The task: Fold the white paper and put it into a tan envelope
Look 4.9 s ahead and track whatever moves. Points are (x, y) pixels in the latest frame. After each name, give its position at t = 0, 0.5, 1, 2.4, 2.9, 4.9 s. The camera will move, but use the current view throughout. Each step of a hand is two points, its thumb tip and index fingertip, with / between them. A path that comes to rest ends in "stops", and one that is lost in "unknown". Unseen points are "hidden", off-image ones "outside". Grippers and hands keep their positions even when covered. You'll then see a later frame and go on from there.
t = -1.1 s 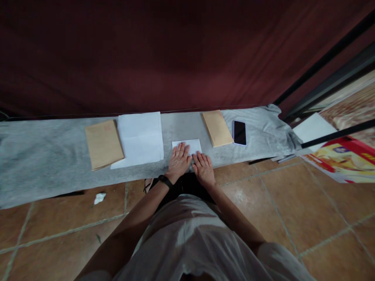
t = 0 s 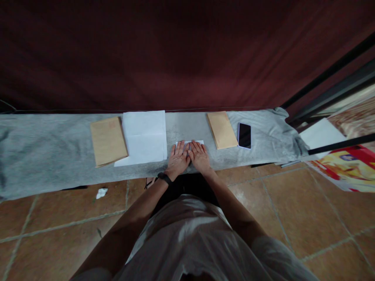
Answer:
tan envelope: (108, 140) (108, 140) (108, 140) (108, 140) (108, 140) (99, 142)
left hand: (188, 157)/(188, 145) (189, 155)/(182, 143) (186, 156)/(180, 145) (185, 172)/(181, 158) (184, 174)/(181, 160) (101, 160)/(90, 162)
right hand: (189, 152)/(190, 144) (194, 151)/(196, 142) (195, 151)/(197, 142) (197, 168)/(198, 157) (184, 160)/(183, 151) (194, 154)/(195, 145)

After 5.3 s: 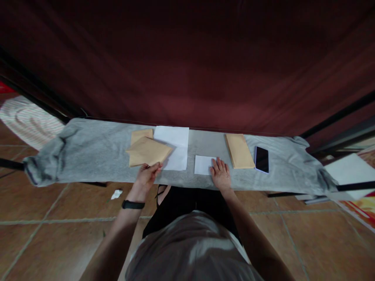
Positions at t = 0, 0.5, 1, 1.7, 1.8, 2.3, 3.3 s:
tan envelope: (149, 151) (178, 159) (183, 160) (187, 164) (186, 166) (188, 167) (190, 168)
left hand: (160, 165)/(152, 166) (192, 174)/(190, 173) unknown
right hand: (212, 169)/(214, 160) (211, 168)/(211, 161) (200, 168)/(198, 169) (207, 172)/(205, 167) (207, 173)/(204, 167) (208, 173)/(205, 168) (215, 175)/(213, 170)

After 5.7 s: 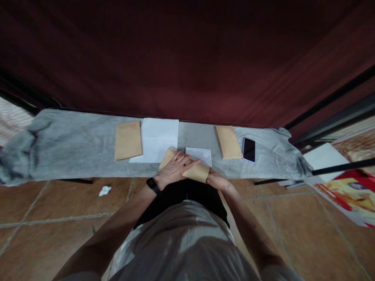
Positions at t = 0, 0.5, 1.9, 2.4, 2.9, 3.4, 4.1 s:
folded white paper: (199, 156) (199, 156) (213, 154) (212, 168) (221, 171) (226, 168) (231, 167)
tan envelope: (183, 165) (170, 161) (162, 165) (164, 167) (169, 166) (184, 164) (188, 165)
left hand: (186, 176)/(199, 160) (176, 171)/(177, 149) (170, 172)/(169, 152) (173, 174)/(170, 153) (176, 174)/(173, 153) (188, 177)/(187, 153) (191, 177)/(193, 154)
right hand: (204, 168)/(203, 178) (206, 159)/(212, 154) (216, 160)/(215, 159) (216, 165)/(216, 168) (216, 165)/(219, 170) (207, 166)/(204, 169) (208, 167)/(210, 165)

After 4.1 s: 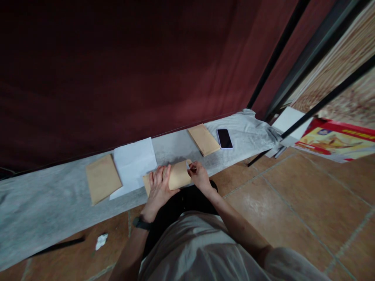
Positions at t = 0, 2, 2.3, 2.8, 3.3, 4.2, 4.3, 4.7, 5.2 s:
tan envelope: (168, 178) (174, 155) stops
left hand: (178, 188)/(169, 166) (170, 171)/(169, 167) (177, 160)/(176, 153) (180, 146)/(180, 139) (181, 160)/(183, 152) (179, 179)/(181, 170) stops
right hand: (189, 171)/(190, 169) (185, 168)/(181, 164) (184, 169)/(179, 164) (184, 169)/(179, 164) (184, 169)/(179, 165) (177, 164)/(172, 158) (176, 161)/(171, 155) (173, 152)/(171, 146) (170, 149)/(170, 142)

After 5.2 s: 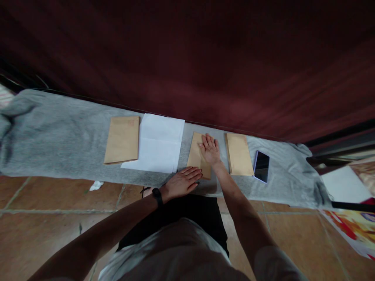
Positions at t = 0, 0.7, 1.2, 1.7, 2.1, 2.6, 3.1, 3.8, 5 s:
left hand: (197, 185)/(203, 176) (198, 185)/(202, 177) (195, 184)/(198, 181) (194, 184)/(198, 179) (192, 180)/(197, 177) (191, 180)/(200, 174) (193, 181)/(200, 177) (193, 184)/(199, 175) (211, 148)/(211, 139)
right hand: (201, 145)/(203, 136) (194, 158)/(192, 148) (193, 167)/(189, 158) (195, 178)/(194, 166) (201, 182)/(198, 174) (204, 177)/(201, 175) (204, 176)/(202, 175) (200, 187)/(199, 176) (200, 185)/(198, 174)

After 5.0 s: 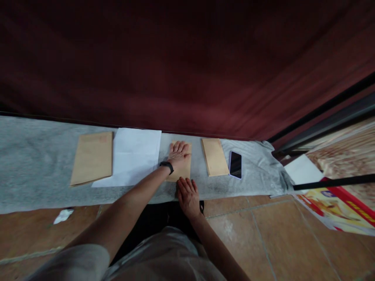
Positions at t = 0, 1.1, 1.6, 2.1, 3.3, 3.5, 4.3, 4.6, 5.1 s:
left hand: (188, 155)/(188, 146) (178, 193)/(180, 179) (178, 194)/(180, 179) (178, 193)/(180, 179) (184, 199)/(182, 180) (186, 200)/(186, 181) stops
right hand: (180, 192)/(177, 181) (180, 192)/(177, 182) (181, 192)/(177, 182) (181, 194)/(177, 183) (181, 171)/(178, 163) (181, 166)/(177, 159) (174, 158)/(173, 151) (177, 152)/(178, 145) (177, 161)/(178, 152)

